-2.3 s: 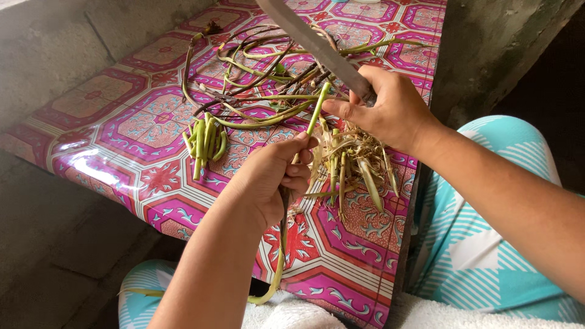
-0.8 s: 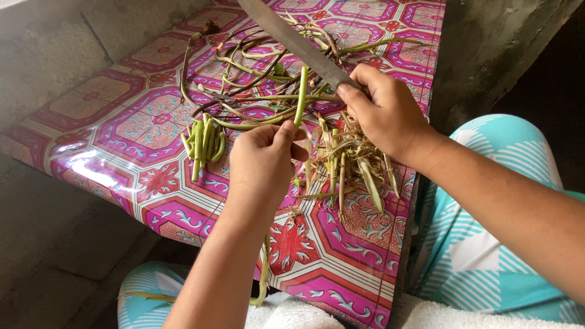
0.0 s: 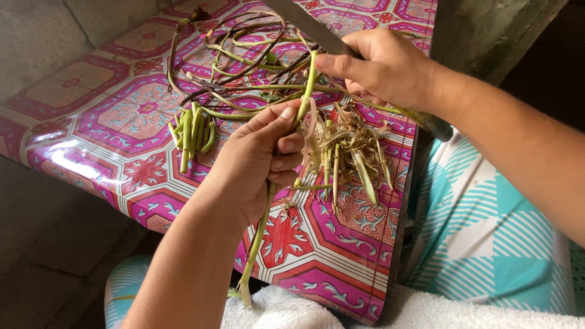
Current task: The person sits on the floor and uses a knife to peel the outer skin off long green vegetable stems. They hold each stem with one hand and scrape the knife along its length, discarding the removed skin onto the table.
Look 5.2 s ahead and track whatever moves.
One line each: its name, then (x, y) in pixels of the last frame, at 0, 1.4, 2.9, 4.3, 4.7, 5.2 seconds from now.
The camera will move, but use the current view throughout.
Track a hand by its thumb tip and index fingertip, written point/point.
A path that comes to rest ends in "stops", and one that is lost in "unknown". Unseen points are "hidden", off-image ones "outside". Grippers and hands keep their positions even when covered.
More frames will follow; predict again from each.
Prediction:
long knife with yellow and black handle: (344, 51) (346, 41) (340, 40) (343, 54) (343, 56) (316, 85)
long green vegetable stem: (269, 199) (263, 205) (258, 205) (266, 204) (249, 208) (270, 208)
left hand: (288, 110)/(305, 103) (298, 109)/(310, 119) (301, 104)/(309, 107) (288, 103)/(300, 115) (272, 115)/(280, 123) (303, 110)/(305, 118)
right hand: (321, 64)/(351, 82) (323, 61)/(357, 68) (325, 59)/(354, 69) (337, 71)/(376, 96) (341, 74)/(371, 104) (298, 102)/(321, 108)

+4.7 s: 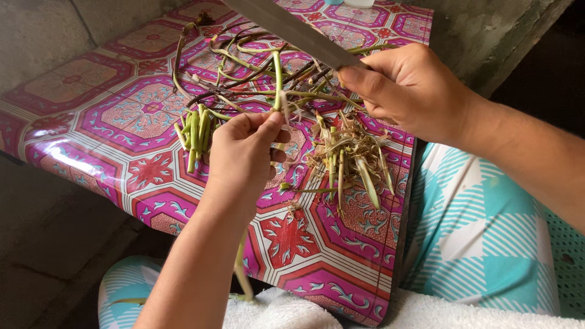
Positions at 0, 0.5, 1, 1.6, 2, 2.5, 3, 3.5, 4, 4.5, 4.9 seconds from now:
long knife with yellow and black handle: (349, 62) (320, 88) (335, 107) (318, 94) (342, 79) (311, 91) (329, 67) (334, 66) (321, 90) (321, 102) (316, 113)
long green vegetable stem: (249, 207) (270, 207) (280, 191) (283, 189) (287, 200) (286, 199) (282, 192) (280, 200) (274, 192) (275, 201) (278, 203)
left hand: (276, 116)/(282, 124) (306, 112)/(307, 120) (295, 117)/(306, 110) (297, 112)/(308, 108) (295, 114)/(303, 118) (287, 106)/(296, 105) (295, 113)/(300, 93) (287, 119)/(294, 105) (295, 126)/(300, 114) (296, 130)/(302, 127) (295, 131)/(301, 126)
right hand: (347, 78)/(373, 109) (303, 103)/(323, 111) (315, 130)/(334, 131) (313, 107)/(333, 119) (318, 98)/(338, 103) (307, 105)/(327, 120) (327, 79)/(342, 90) (328, 75)/(339, 89) (327, 104)/(338, 109) (326, 114)/(336, 120) (327, 129)/(332, 126)

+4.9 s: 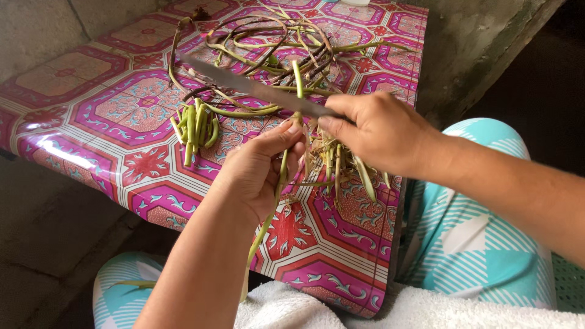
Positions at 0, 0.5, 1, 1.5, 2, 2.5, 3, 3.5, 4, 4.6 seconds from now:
long knife with yellow and black handle: (315, 110) (315, 119) (312, 120) (301, 124) (301, 119) (310, 115) (320, 107) (323, 110) (357, 91) (306, 115)
long green vegetable stem: (276, 199) (265, 193) (258, 189) (254, 184) stops
left hand: (294, 128)/(300, 123) (294, 131)/(288, 124) (279, 126)/(274, 120) (275, 121)/(272, 120) (273, 127)/(276, 126) (271, 139)/(279, 138) (268, 135)/(274, 133) (264, 132)/(271, 130) (274, 126)/(276, 128) (281, 121)/(277, 115)
right hand: (325, 126)/(331, 124) (322, 133)/(325, 135) (316, 133)/(317, 136) (304, 135)/(305, 138) (307, 131)/(312, 140) (306, 124)/(320, 138) (307, 115)/(316, 128) (300, 128)/(316, 131) (354, 66)/(339, 97) (299, 108)/(297, 120)

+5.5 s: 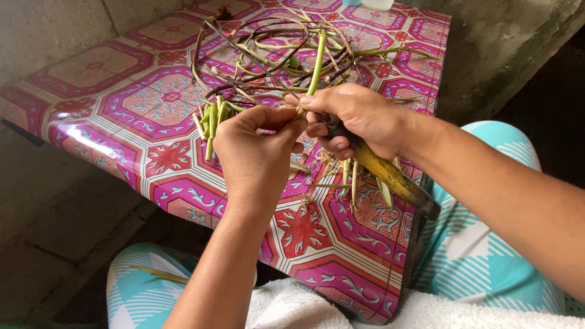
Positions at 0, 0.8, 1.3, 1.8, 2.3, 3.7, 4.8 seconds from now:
long knife with yellow and black handle: (315, 111) (343, 101) (341, 102) (328, 85) (284, 98) (307, 98) (343, 95)
long green vegetable stem: (265, 181) (252, 183) (256, 179) (228, 205) (215, 218) (251, 202) (292, 187)
short peeled green stem piece: hidden (333, 85) (320, 139) (307, 115) (249, 128) stops
left hand: (300, 116)/(295, 110) (294, 116)/(288, 109) (297, 116)/(291, 108) (261, 126)/(256, 117) (190, 135)/(174, 124) (253, 140)/(272, 148) (310, 126)/(307, 121)
right hand: (306, 98)/(287, 109) (333, 95)/(325, 116) (320, 119)/(337, 125) (310, 98)/(318, 107) (268, 95)/(267, 112) (305, 96)/(298, 101) (320, 100)/(332, 113)

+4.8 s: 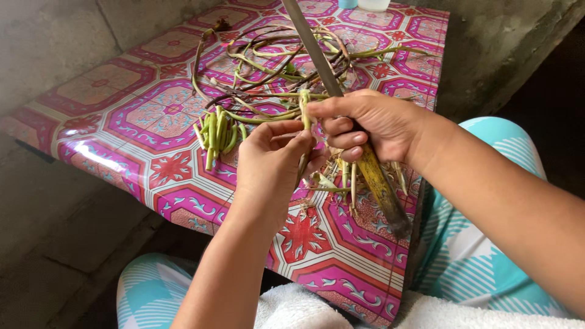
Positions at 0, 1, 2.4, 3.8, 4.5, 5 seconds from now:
long knife with yellow and black handle: (338, 99) (371, 114) (379, 101) (400, 83) (367, 129) (362, 122)
long green vegetable stem: (292, 192) (293, 212) (297, 194) (271, 227) (294, 219) (293, 214)
left hand: (307, 131)/(305, 126) (336, 150)/(327, 126) (323, 142)/(324, 134) (306, 190)/(310, 185) (326, 160)/(333, 157) (330, 159)/(335, 161)
right hand: (316, 105)/(328, 117) (342, 133)/(353, 137) (357, 124)/(361, 131) (370, 107)/(383, 107) (335, 153)/(338, 141) (344, 141)/(348, 146)

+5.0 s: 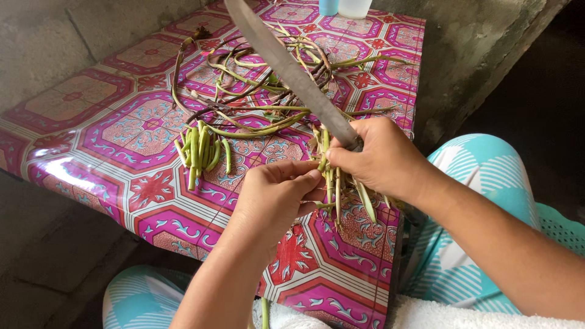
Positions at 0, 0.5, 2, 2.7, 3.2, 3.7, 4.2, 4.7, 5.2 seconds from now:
long knife with yellow and black handle: (346, 135) (345, 139) (332, 143) (361, 108) (376, 116) (364, 105) (345, 116) (344, 126) (338, 126)
long green vegetable stem: (279, 228) (278, 231) (277, 236) (281, 223) (273, 235) (267, 237) (271, 238) stops
left hand: (315, 173)/(321, 173) (311, 172)/(317, 174) (286, 161)/(299, 146) (318, 156)/(328, 165) (299, 160)/(317, 168) (308, 169)/(313, 173) (313, 173)/(316, 173) stops
right hand: (328, 155)/(333, 159) (327, 156)/(328, 152) (334, 150)/(315, 142) (343, 129)/(351, 141) (357, 143)/(367, 138) (336, 144)/(351, 109) (346, 108)/(338, 114) (337, 124)/(308, 107) (335, 121)/(311, 113)

